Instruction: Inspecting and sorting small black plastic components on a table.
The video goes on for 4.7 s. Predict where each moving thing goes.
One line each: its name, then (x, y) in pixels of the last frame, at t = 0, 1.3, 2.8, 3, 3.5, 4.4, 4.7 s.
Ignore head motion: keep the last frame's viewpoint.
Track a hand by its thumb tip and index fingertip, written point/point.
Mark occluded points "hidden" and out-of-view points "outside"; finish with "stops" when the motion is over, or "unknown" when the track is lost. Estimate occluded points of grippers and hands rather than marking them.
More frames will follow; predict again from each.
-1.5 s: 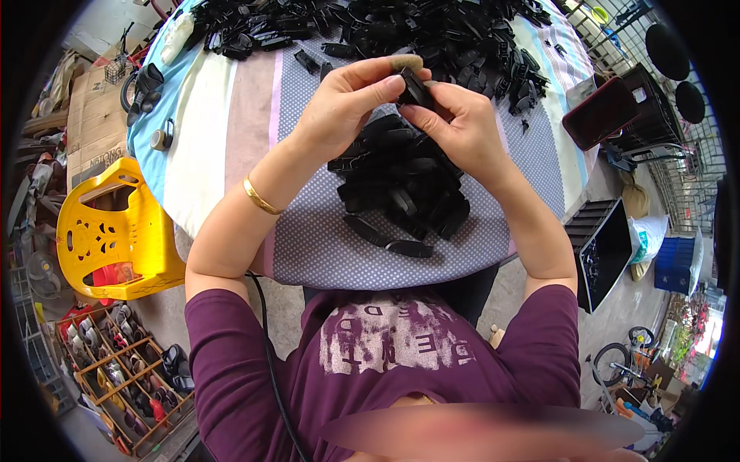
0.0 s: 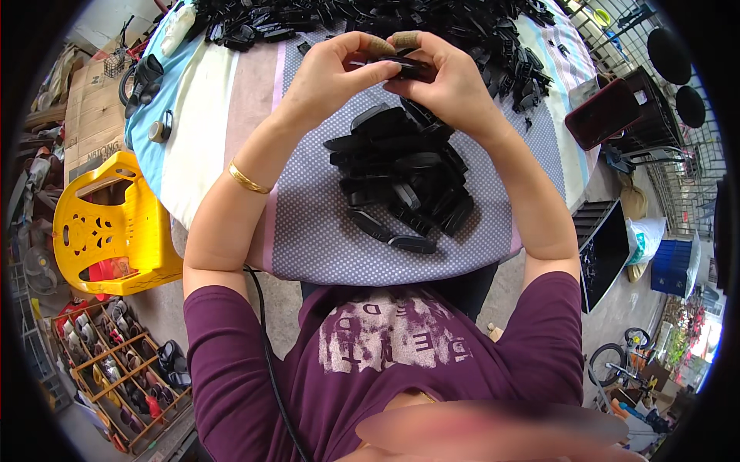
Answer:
black plastic clip: (404, 67) (379, 80) (383, 74) (359, 104) hidden hidden hidden
left hand: (390, 68)/(386, 53) (386, 69)/(397, 70) (378, 56)/(387, 40) (376, 83)/(378, 71) (405, 61)/(395, 41) (400, 52)/(403, 40) (398, 52)/(400, 28)
right hand: (393, 81)/(390, 43) (392, 97)/(370, 40) (406, 83)/(407, 71) (452, 53)/(448, 42) (447, 40)/(438, 25) (425, 53)/(421, 30) (425, 47)/(411, 35)

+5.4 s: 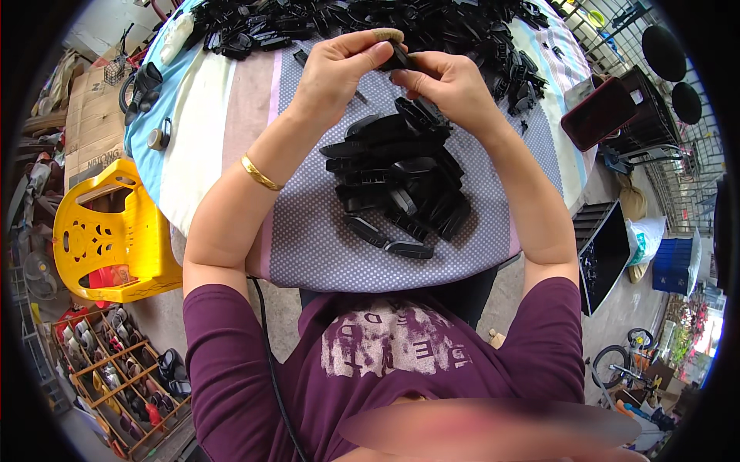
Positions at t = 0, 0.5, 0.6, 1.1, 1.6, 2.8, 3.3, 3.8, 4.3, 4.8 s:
pile of black plastic clips: (395, 181) (395, 181) (395, 181) (395, 181) (395, 181) (440, 227) (408, 225) (464, 264) hidden hidden
black plastic clip: (398, 58) (408, 57) (413, 58) hidden hidden hidden hidden hidden hidden hidden
left hand: (386, 48)/(394, 35) (386, 44)/(398, 30) (389, 45)/(401, 31) (378, 60)/(377, 41) (336, 96)/(334, 75) (435, 291)/(448, 242) (423, 194)/(427, 147) (455, 295)/(475, 246) (421, 137)/(444, 117) (412, 120)/(410, 101)
right hand: (394, 80)/(393, 73) (399, 73)/(400, 60) (401, 70)/(404, 55) (443, 92)/(435, 72) (439, 102)/(441, 89) (496, 207)/(484, 180) (436, 252)/(444, 180) (463, 291)/(468, 254) (469, 97)/(467, 83) (456, 90)/(462, 86)

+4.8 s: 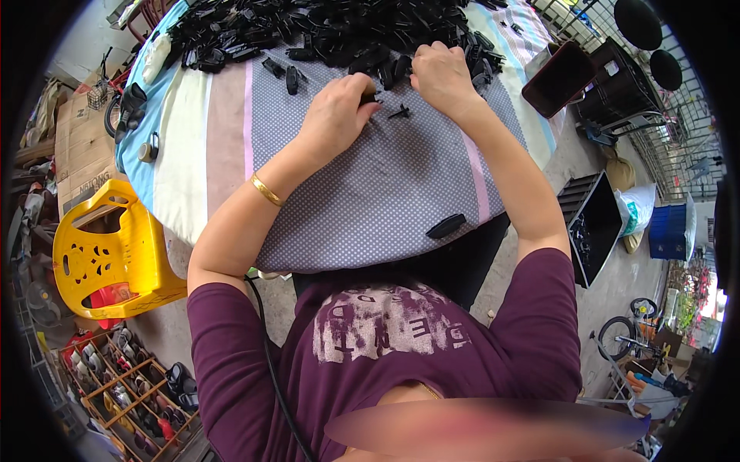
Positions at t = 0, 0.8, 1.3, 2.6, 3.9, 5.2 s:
black plastic clip: (369, 98) (369, 79) (375, 78) (412, 172) stops
black plastic clip: hidden hidden hidden hidden (370, 50) (392, 67)
left hand: (372, 107)/(368, 90) (362, 87)/(364, 79) (370, 92)/(370, 75) (410, 148)/(413, 124) (372, 58)/(368, 46) (383, 67)/(387, 56)
right hand: (415, 75)/(420, 71) (379, 92)/(376, 71) (383, 94)/(380, 73) (415, 21)/(427, 15) (426, 45)/(422, 43) (407, 60)/(402, 49)

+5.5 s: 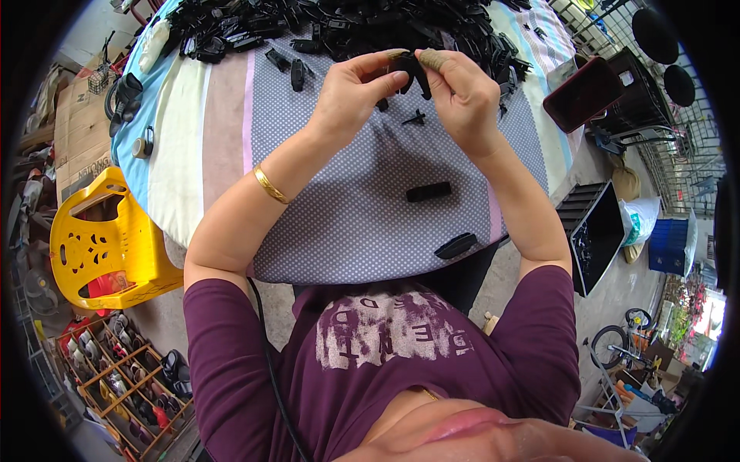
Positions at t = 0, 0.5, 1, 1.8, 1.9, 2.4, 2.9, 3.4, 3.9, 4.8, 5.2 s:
black plastic clip: (410, 72) (400, 73) (405, 69) (416, 183) stops
black plastic clip: hidden hidden hidden hidden hidden (401, 65) (403, 61) (399, 64) (401, 69) (412, 172) (412, 172)
left hand: (402, 76)/(403, 57) (388, 58)/(398, 54) (405, 65)/(414, 50) (432, 162)/(434, 143) (396, 114)/(406, 105) (400, 82)/(394, 61) (396, 73)/(399, 52) (391, 59)/(397, 48) (393, 58)/(402, 48) (368, 87)/(372, 77) (381, 57)/(386, 50)
right hand: (428, 64)/(423, 52) (404, 76)/(406, 55) (398, 92)/(388, 81) outside outside (423, 71)/(419, 57) (419, 58)/(409, 47) (400, 77)/(405, 55) (399, 86)/(397, 86) (390, 19)/(380, 11) (421, 36)/(414, 21)

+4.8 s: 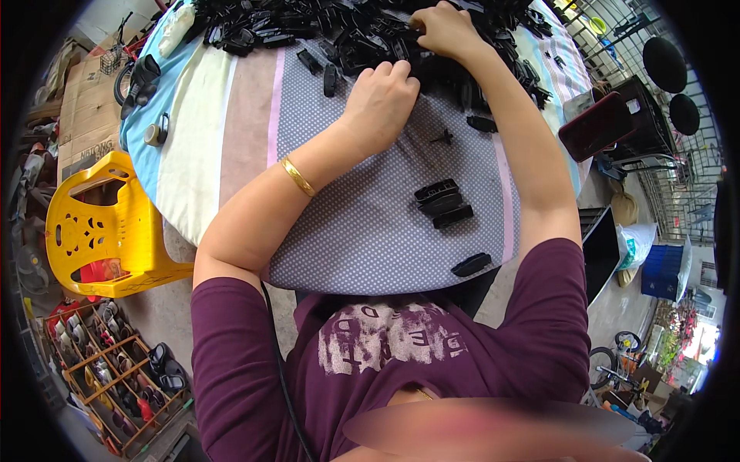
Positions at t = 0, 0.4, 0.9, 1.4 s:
left hand: (396, 101)/(401, 91) (414, 73)/(418, 66) (410, 68)/(416, 57) (416, 83)/(428, 61)
right hand: (422, 35)/(412, 26) (457, 58)/(451, 42) (433, 85)/(439, 62) (432, 91)/(439, 72)

